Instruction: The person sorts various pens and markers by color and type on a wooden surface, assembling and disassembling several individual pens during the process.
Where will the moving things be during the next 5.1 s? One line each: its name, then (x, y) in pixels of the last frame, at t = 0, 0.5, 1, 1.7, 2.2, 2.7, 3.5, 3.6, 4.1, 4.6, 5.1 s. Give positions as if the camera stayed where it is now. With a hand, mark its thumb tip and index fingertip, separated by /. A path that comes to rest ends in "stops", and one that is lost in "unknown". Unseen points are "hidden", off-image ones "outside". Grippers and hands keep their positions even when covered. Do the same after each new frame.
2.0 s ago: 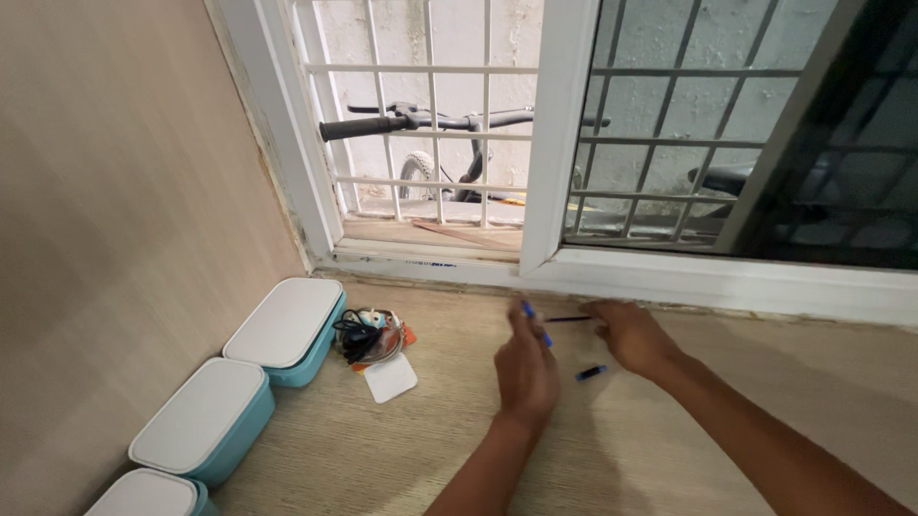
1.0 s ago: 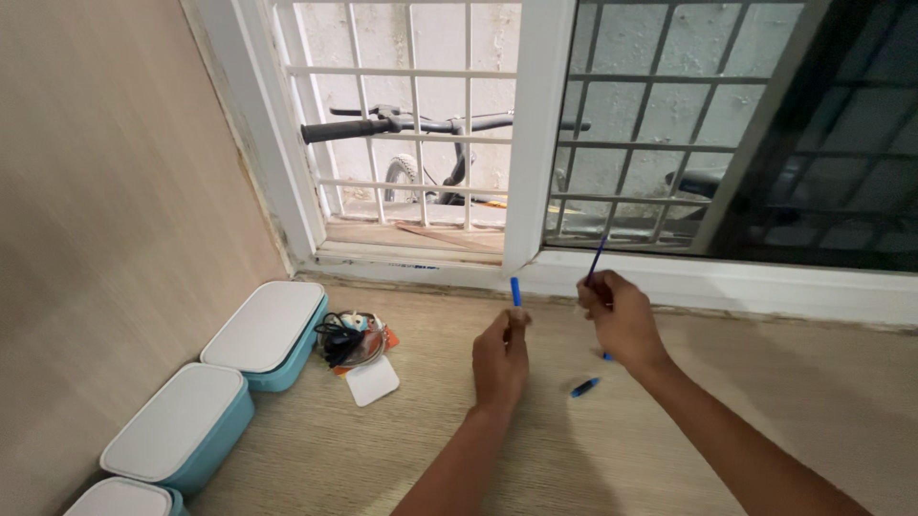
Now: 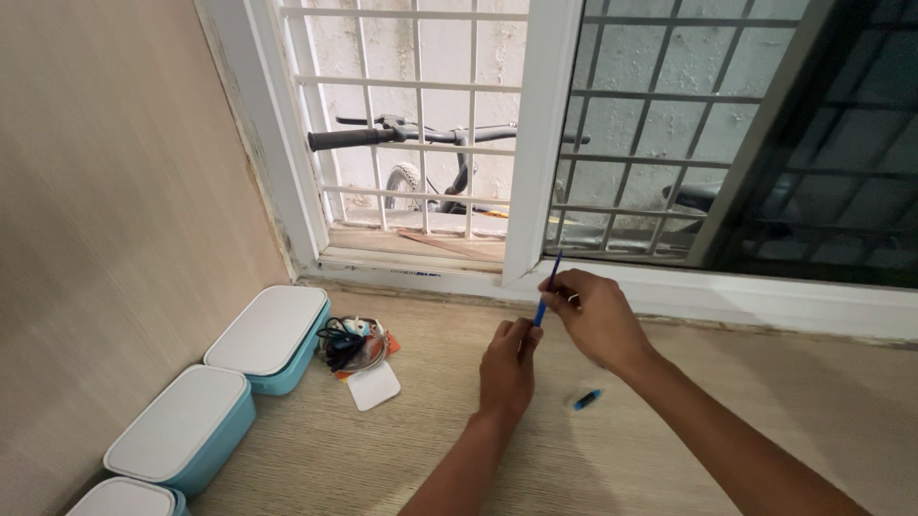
blue pen barrel: (536, 327) (547, 334) (573, 381) (583, 401) (581, 402) (582, 406) (576, 399) (578, 400) (578, 395) (578, 401) (562, 384)
thin ink refill: (554, 275) (546, 302) (578, 340) (597, 366) hidden hidden hidden hidden hidden hidden hidden
black and blue pen grip tip: (587, 398) (595, 399) (655, 388) (628, 375) (611, 398) (602, 402) (575, 382) (576, 384) (579, 380) (583, 391) (576, 374)
left hand: (536, 328)/(537, 330) (546, 339)/(545, 339) (574, 393)/(567, 384) (582, 412)/(576, 404) (582, 413)/(576, 405) (588, 414)/(578, 409) (581, 413)/(573, 411) (583, 413)/(574, 413) (577, 421)/(576, 409) (585, 417)/(577, 409) (564, 400)/(563, 390)
right hand: (547, 297)/(549, 287) (593, 403)/(583, 390) (629, 385)/(626, 369) (617, 353)/(606, 344) (601, 380)/(601, 363) (606, 370)/(606, 368) outside outside outside outside (689, 437)/(672, 407)

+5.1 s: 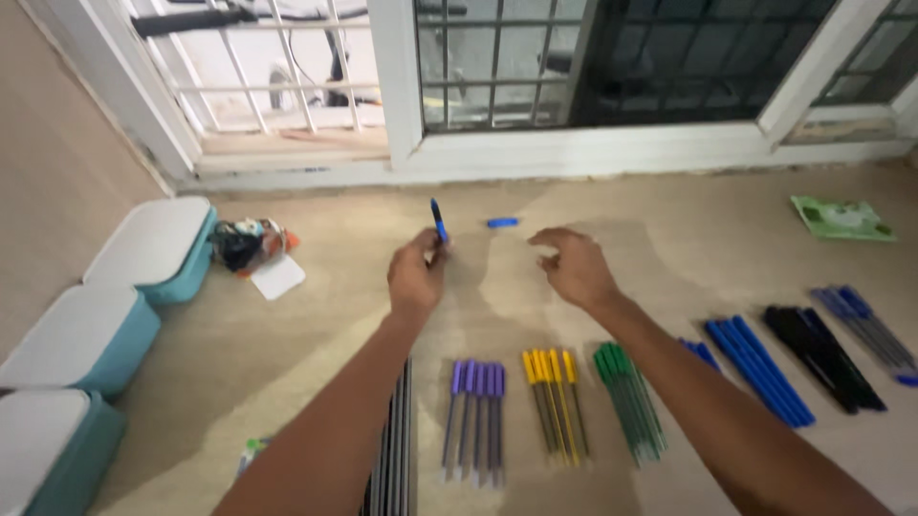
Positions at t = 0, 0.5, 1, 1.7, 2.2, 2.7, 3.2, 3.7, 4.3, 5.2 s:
blue pen barrel: (442, 235) (445, 238) (449, 238) (512, 367) (505, 374) (516, 374) (513, 369) (517, 373) (527, 380) (501, 375)
black and blue pen grip tip: (435, 211) (442, 215) (436, 210) (543, 341) (545, 348) (555, 354) (552, 352) (554, 357) (570, 371) (554, 341)
blue pen cap: (502, 222) (502, 222) (529, 225) (602, 314) (631, 326) (623, 340) (616, 354) hidden hidden (630, 345)
left hand: (444, 248)/(443, 240) (444, 257)/(448, 243) (455, 247)/(459, 248) (499, 382)/(505, 355) (485, 395)/(500, 360) (493, 397)/(514, 360) (494, 388)/(508, 358) (493, 383)/(509, 362) (504, 390)/(519, 372) (507, 378)/(496, 360)
right hand: (545, 260)/(533, 240) (519, 243)/(498, 213) (537, 238)/(523, 215) (595, 322)/(584, 304) (638, 318)/(618, 315) (571, 347)/(578, 345) (569, 348)/(572, 345) (563, 342)/(578, 356) (571, 344)/(587, 377) (630, 313)/(598, 315)

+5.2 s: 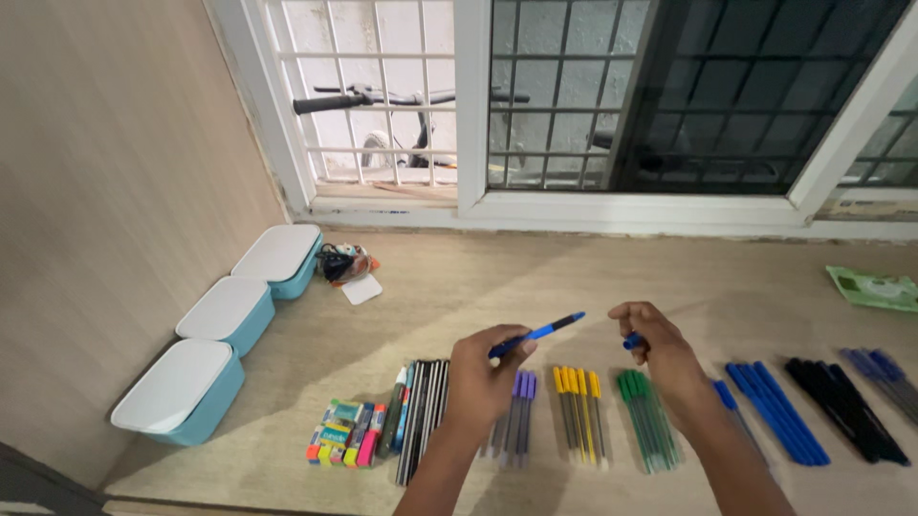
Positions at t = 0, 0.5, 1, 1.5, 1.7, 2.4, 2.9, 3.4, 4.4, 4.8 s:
blue pen barrel: (528, 337) (530, 332) (549, 332) (666, 327) (727, 320) (809, 403) (804, 412) (804, 414) hidden hidden
blue pen cap: (633, 341) (612, 312) (592, 314) (679, 291) (726, 280) (784, 359) (776, 370) (777, 370) hidden hidden
left hand: (532, 342)/(526, 332) (530, 338)/(528, 326) (554, 332)/(552, 331) (667, 337)/(663, 333) (721, 336)/(729, 327) (727, 369)/(737, 354) (738, 377)/(741, 361) (736, 366)/(728, 340) (399, 355)/(386, 336) (323, 383)/(313, 371)
right hand: (632, 314)/(609, 318) (611, 316)/(607, 304) (593, 316)/(592, 305) (675, 293)/(681, 271) (731, 307)/(741, 277) (788, 380)/(796, 363) (781, 385)/(786, 383) (791, 374)/(795, 371) (479, 383)/(477, 374) (435, 417)/(432, 395)

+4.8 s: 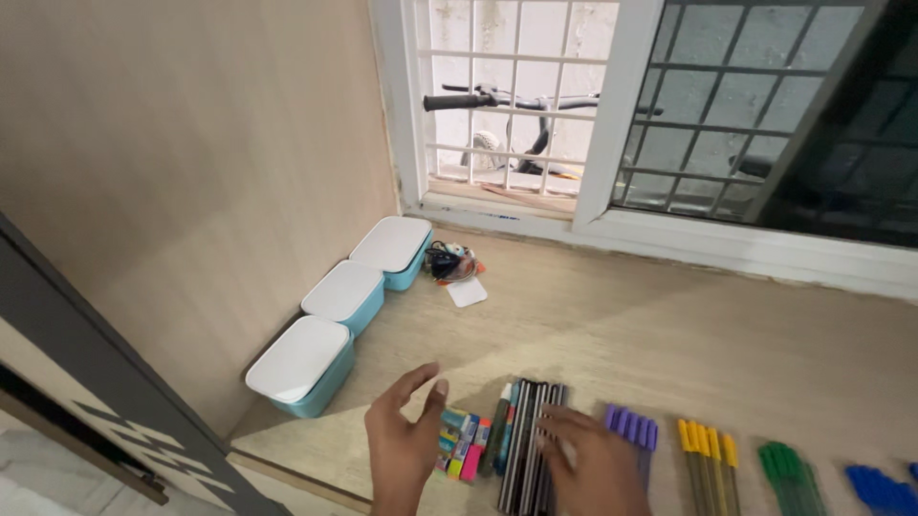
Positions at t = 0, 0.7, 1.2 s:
left hand: (444, 382)/(434, 367) (463, 416)/(454, 382) (473, 421)/(464, 395)
right hand: (545, 440)/(542, 416) (491, 440)/(495, 396) (491, 433)/(494, 392)

